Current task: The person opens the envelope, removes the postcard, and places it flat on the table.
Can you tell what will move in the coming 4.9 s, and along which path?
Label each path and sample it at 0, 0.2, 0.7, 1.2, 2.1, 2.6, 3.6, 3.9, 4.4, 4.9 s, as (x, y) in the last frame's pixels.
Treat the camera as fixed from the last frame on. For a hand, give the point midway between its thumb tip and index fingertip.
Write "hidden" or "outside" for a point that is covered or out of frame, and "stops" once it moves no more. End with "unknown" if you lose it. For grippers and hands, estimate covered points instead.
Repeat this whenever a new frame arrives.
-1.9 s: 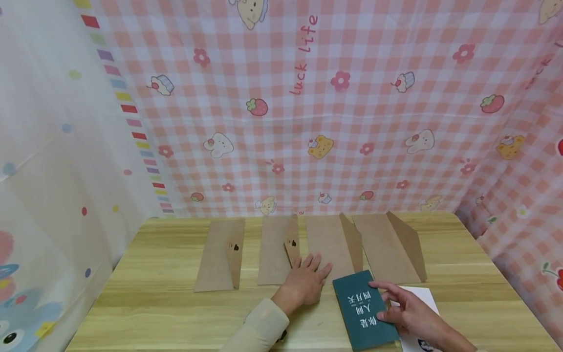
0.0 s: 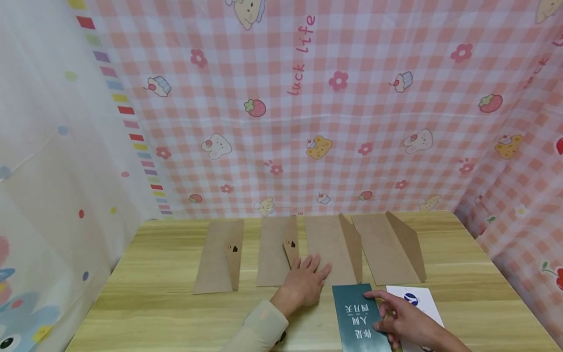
right hand: (361, 303) (361, 303) (361, 303) (360, 304) (359, 305) (360, 306) (358, 302) (357, 293) (350, 281) (338, 267)

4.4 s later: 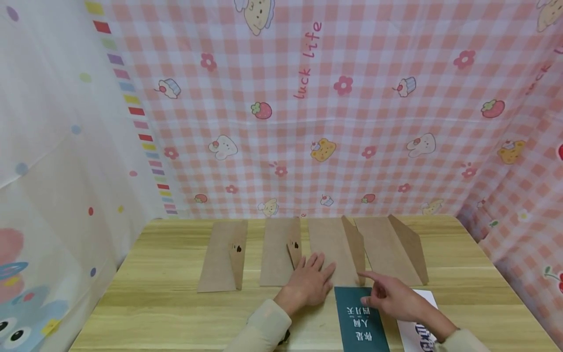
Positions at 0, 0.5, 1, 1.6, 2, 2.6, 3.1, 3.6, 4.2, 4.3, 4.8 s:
left hand: (331, 269) (322, 258) (306, 252) (286, 249) (280, 251) unknown
right hand: (353, 282) (341, 268) (326, 258) (307, 255) (302, 254) (293, 251) stops

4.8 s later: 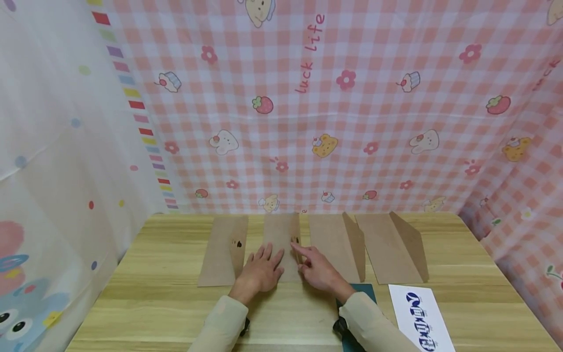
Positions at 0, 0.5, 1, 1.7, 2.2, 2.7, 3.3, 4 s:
right hand: (293, 251) (300, 250) (304, 252) (306, 253) (309, 249) (308, 246) (304, 244) (300, 243)

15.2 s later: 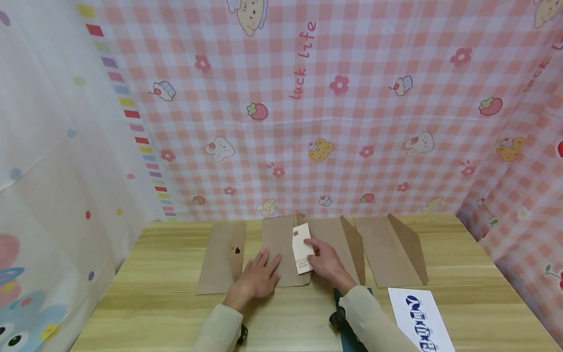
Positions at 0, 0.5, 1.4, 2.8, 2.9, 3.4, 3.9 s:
right hand: (303, 245) (305, 245) (309, 245) (314, 245) stops

